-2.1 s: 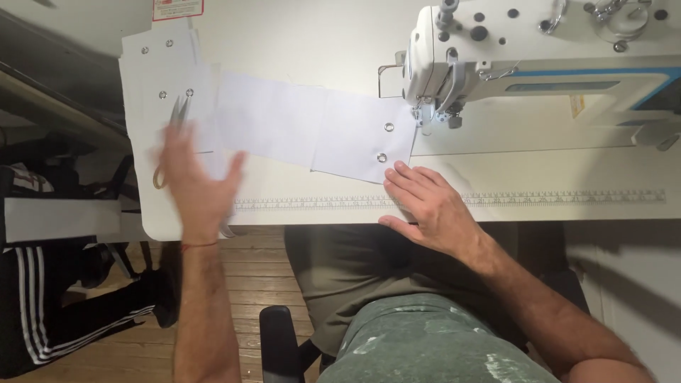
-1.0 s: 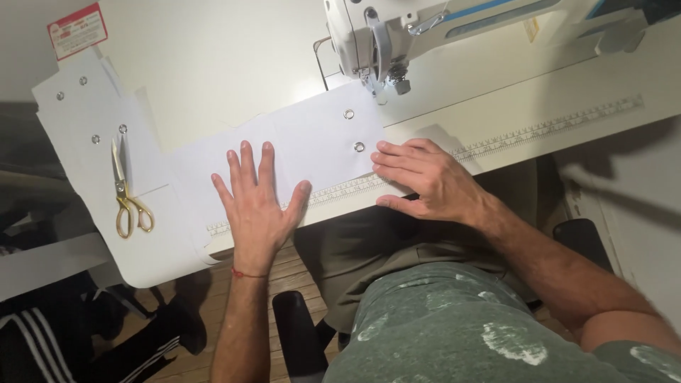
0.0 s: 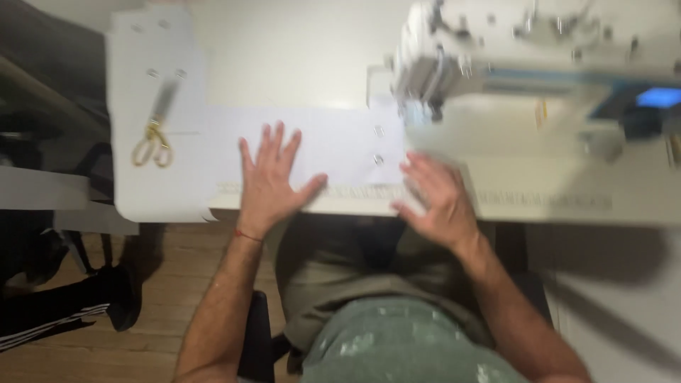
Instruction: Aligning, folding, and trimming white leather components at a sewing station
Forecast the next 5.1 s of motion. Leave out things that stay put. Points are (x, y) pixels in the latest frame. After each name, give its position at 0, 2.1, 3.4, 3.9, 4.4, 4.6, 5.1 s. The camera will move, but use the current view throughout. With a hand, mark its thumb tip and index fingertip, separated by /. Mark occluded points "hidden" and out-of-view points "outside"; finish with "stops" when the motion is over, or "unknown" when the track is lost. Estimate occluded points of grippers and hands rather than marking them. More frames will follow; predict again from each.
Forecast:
white leather strip with two eyelets: (303, 145) (318, 198) (318, 198) (318, 198) (318, 198) (311, 182) (312, 166)
left hand: (328, 183)/(300, 138) outside outside outside (332, 264)/(281, 225) (370, 199)/(337, 159) (390, 186)/(378, 140)

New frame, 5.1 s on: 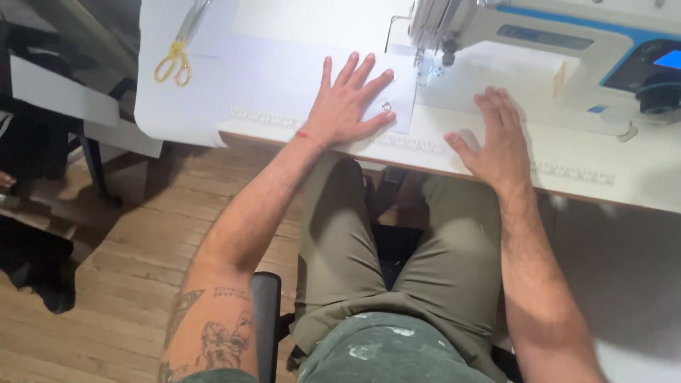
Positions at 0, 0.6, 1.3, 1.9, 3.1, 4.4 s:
white leather strip with two eyelets: (325, 83) (323, 72) (325, 72) (323, 68) (327, 52) (339, 23)
left hand: (397, 114)/(394, 70) (397, 111)/(395, 63) (399, 112)/(397, 61) (399, 109)/(396, 58) (402, 92)/(401, 43) (407, 66)/(406, 17)
right hand: (450, 135)/(477, 96) (454, 130)/(477, 93) (458, 128)/(479, 91) (441, 139)/(477, 89) (442, 138)/(475, 90) (547, 130)/(593, 101)

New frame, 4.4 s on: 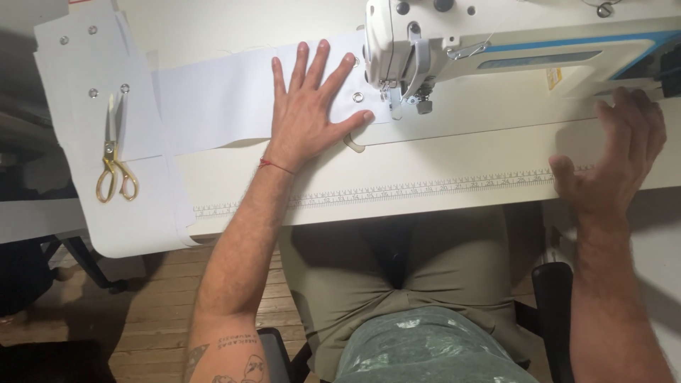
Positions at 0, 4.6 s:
white leather strip with two eyelets: (277, 90) (265, 80)
left hand: (371, 115)/(352, 53) (261, 163)/(238, 128)
right hand: (555, 160)/(599, 106) (398, 223)/(395, 209)

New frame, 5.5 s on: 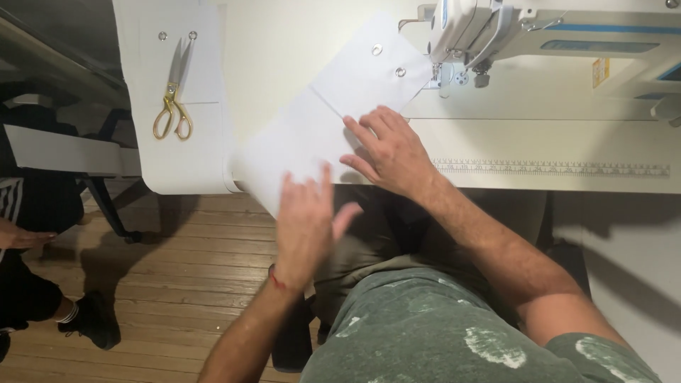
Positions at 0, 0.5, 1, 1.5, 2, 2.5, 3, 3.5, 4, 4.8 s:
white leather strip with two eyelets: (328, 117) (387, 155) (390, 156) (393, 151) (402, 163) (396, 155) (394, 156) (393, 156) (393, 157) (394, 149)
left hand: (366, 213)/(331, 167) (374, 196)/(367, 160) (382, 171)/(374, 100) (422, 181)/(421, 165) (424, 162)/(427, 152) (433, 152)/(439, 120) (434, 161)/(442, 121) (430, 165)/(418, 95) (429, 167)/(413, 89) (428, 157)/(413, 79)
right hand: (341, 159)/(348, 123) (399, 193)/(404, 172) (410, 200)/(414, 179) (450, 177)/(456, 197) (416, 185)/(422, 201) (429, 194)/(429, 210) (429, 199)/(428, 213) (429, 199)/(427, 213) (428, 201)/(427, 216) (431, 195)/(434, 216)

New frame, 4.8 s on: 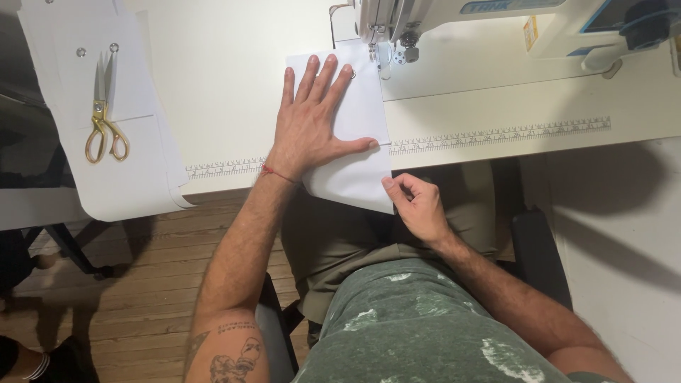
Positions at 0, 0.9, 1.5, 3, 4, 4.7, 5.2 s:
white leather strip with two eyelets: (343, 139) (341, 128) (341, 119) (339, 101) (339, 83) (338, 72) (338, 72)
left hand: (376, 143)/(349, 65) (375, 129)/(348, 49) (411, 203)/(398, 142) (418, 198)/(387, 116) (415, 176)/(382, 92) (414, 162)/(384, 79) (412, 164)/(385, 82)
right hand: (387, 181)/(394, 201) (387, 176)/(394, 197) (387, 176)/(388, 191) (388, 190)/(388, 194) (548, 92)/(576, 69) (552, 91)/(578, 69) (560, 93)/(580, 80)

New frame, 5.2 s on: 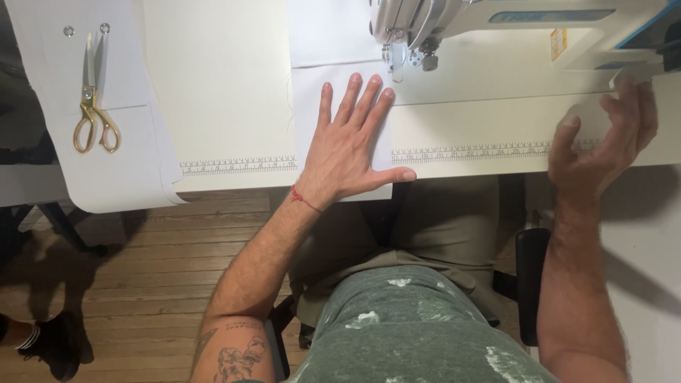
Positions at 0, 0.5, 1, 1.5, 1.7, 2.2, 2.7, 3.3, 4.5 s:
white leather strip with two eyelets: (340, 72) (340, 69) (341, 70) (280, 92) (259, 108) (263, 106) (263, 106) (263, 106) (269, 111)
gold-handled scissors: (88, 103) (88, 103) (88, 103) (88, 103) (88, 103) (86, 103) (165, 127) (381, 177) (342, 130)
left hand: (413, 178)/(391, 89) (414, 176)/(392, 87) (378, 99)/(356, 41) (317, 129)/(290, 72) (295, 144)/(265, 88) (122, 110)/(83, 104) (181, 126)/(187, 134) (324, 133)/(304, 125) (271, 106)/(249, 107)
right hand: (575, 116)/(597, 103) (570, 117)/(616, 93) (562, 118)/(626, 85) (560, 122)/(623, 99) (559, 120)/(604, 109) (472, 167)/(507, 139) (340, 208)/(326, 196) (368, 221)/(369, 210) (347, 123)/(363, 165)

